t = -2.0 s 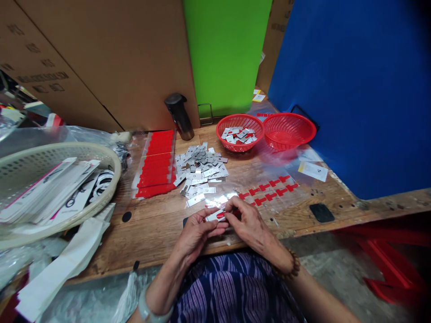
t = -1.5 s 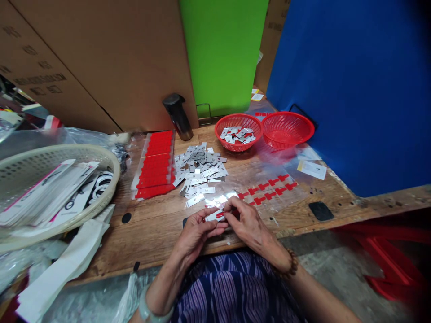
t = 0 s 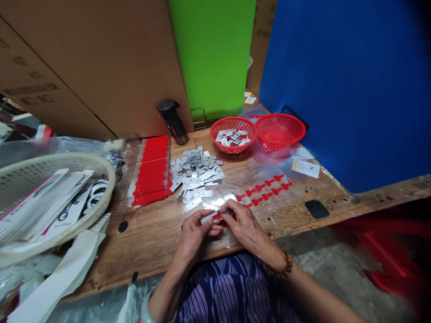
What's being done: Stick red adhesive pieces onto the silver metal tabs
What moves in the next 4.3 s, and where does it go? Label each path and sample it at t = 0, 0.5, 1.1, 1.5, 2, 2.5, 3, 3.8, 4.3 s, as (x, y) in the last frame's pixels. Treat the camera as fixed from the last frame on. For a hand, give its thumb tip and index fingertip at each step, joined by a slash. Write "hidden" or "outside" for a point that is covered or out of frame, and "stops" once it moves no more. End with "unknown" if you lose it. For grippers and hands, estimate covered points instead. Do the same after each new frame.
silver metal tab: (211, 218) (210, 219) (209, 219) (208, 221) (210, 224) (211, 226) (211, 231) (207, 229) (213, 162)
red adhesive piece: (217, 217) (217, 217) (215, 218) (218, 219) (219, 223) (221, 223) (220, 229) (214, 230) (220, 164)
left hand: (218, 219)/(214, 211) (218, 219)/(214, 213) (218, 220)/(213, 214) (218, 222)/(213, 216) (218, 225)/(216, 219) (217, 227)/(217, 220) (217, 233)/(218, 228) (215, 228)/(213, 226) (186, 210)/(185, 204)
right hand: (225, 214)/(222, 216) (226, 214)/(222, 216) (227, 218)/(219, 218) (232, 205)/(228, 197) (220, 215)/(221, 221) (221, 230)/(217, 222) (222, 236)/(218, 229) (215, 227)/(221, 231) (221, 162)/(225, 164)

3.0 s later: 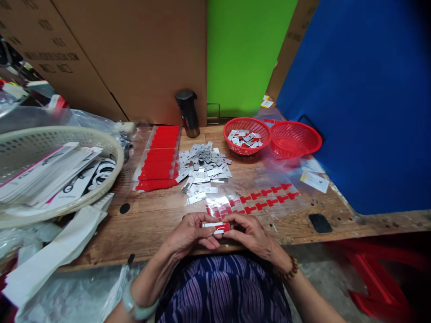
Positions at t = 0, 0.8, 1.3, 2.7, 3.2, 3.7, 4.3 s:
silver metal tab: (214, 227) (211, 224) (225, 160) hidden hidden hidden hidden
red adhesive piece: (224, 227) (217, 227) (232, 162) hidden hidden hidden hidden
silver metal tab: hidden hidden hidden (213, 218) (212, 212) (215, 204) (214, 204)
left hand: (221, 230)/(222, 225) (219, 225)/(216, 222) (190, 202)/(189, 197) (215, 218)/(211, 214) (214, 211)/(209, 210) (216, 205)/(213, 203) (216, 205)/(212, 203)
right hand: (225, 233)/(221, 226) (220, 224)/(223, 229) (235, 161)/(238, 163) (223, 223)/(220, 218) (237, 213)/(234, 206) (233, 210)/(227, 210) (233, 211)/(228, 208)

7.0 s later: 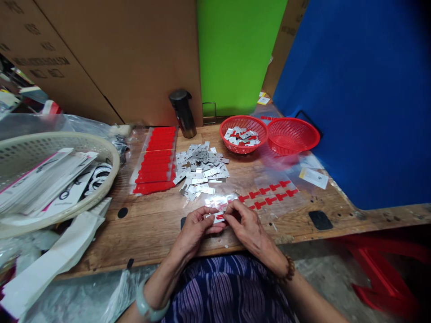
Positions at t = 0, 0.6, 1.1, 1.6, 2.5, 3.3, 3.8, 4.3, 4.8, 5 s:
right hand: (229, 215)/(228, 217) (227, 217)/(226, 221) (229, 216)/(227, 218) (227, 216)/(226, 217) (226, 215)/(222, 217) (227, 213)/(222, 213) (225, 214)/(228, 200) (222, 216)/(222, 212) (225, 211)/(224, 215) (227, 207)/(224, 216)

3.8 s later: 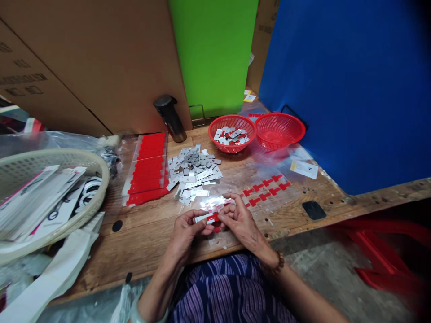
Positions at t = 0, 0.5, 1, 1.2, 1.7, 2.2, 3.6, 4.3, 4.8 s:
silver metal tab: (205, 217) (206, 218) (207, 220) (206, 220) (206, 221) (211, 226) (212, 245) (213, 241) (211, 241)
red adhesive piece: (213, 218) (213, 217) (215, 219) (215, 218) (212, 221) (214, 222) (212, 231) (213, 226) (213, 225)
left hand: (211, 219)/(207, 213) (212, 219)/(207, 213) (215, 221)/(210, 215) (213, 221)/(209, 215) (214, 222)/(209, 216) (213, 224)/(210, 220) (219, 236)/(219, 242) (221, 233)/(220, 240) (219, 231)/(218, 239)
right hand: (219, 215)/(222, 200) (216, 218)/(216, 214) (218, 213)/(218, 217) (220, 209)/(219, 217) (213, 217)/(216, 216) (215, 211)/(214, 218) (215, 229)/(216, 236) (219, 220)/(219, 235) (216, 226)/(215, 232)

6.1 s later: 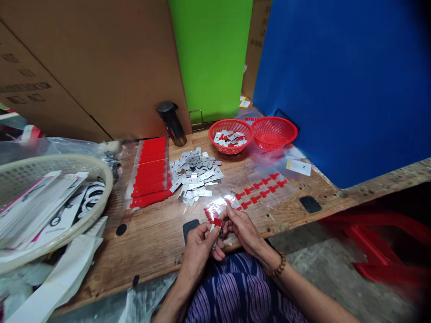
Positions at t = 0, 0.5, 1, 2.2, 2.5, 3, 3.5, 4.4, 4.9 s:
silver metal tab: (215, 235) (213, 222) hidden hidden hidden hidden hidden hidden hidden
silver metal tab: hidden hidden hidden (212, 203) (216, 210) (212, 214) (212, 209) (217, 209) (217, 209)
left hand: (222, 226)/(221, 235) (215, 223)/(214, 229) (210, 223)/(210, 226) (206, 213)/(199, 196) (215, 216)/(218, 214) (213, 215)/(213, 218) (211, 210)/(211, 210) (221, 209)/(216, 206) (221, 208)/(217, 206)
right hand: (226, 208)/(220, 221) (216, 213)/(221, 215) (218, 162)/(218, 158) (224, 207)/(220, 202) (224, 208)/(224, 213) (231, 203)/(231, 210) (235, 215)/(232, 217) (235, 219)/(229, 218) (234, 218)/(230, 215)

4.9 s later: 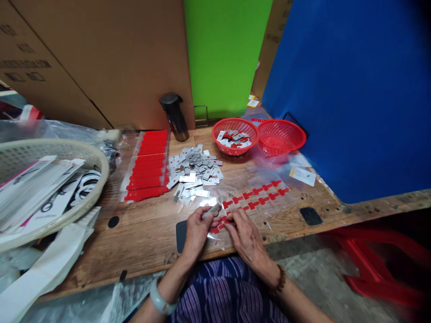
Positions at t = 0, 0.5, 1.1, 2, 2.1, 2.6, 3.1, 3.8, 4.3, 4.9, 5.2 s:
silver metal tab: (213, 212) (213, 211) (213, 211) (214, 226) (214, 226) (214, 225) (214, 225) (213, 225) (212, 224) stops
red adhesive piece: hidden hidden (225, 232) (221, 226) (221, 225) (220, 225) (220, 224) (219, 224) (218, 224) stops
left hand: (217, 212)/(213, 209) (216, 212)/(213, 209) (216, 212)/(212, 208) (219, 234)/(217, 219) (219, 234)/(218, 219) (218, 232)/(217, 218) (219, 233)/(217, 218) (220, 232)/(217, 218) (221, 228)/(216, 218) stops
right hand: (229, 223)/(226, 220) (230, 222)/(226, 225) (233, 227)/(233, 232) (229, 224)/(228, 226) (229, 224)/(229, 226) (228, 223)/(228, 226) (228, 223)/(228, 226) (228, 224)/(227, 227) (226, 223)/(224, 226) (226, 221)/(223, 224) (226, 218)/(222, 221)

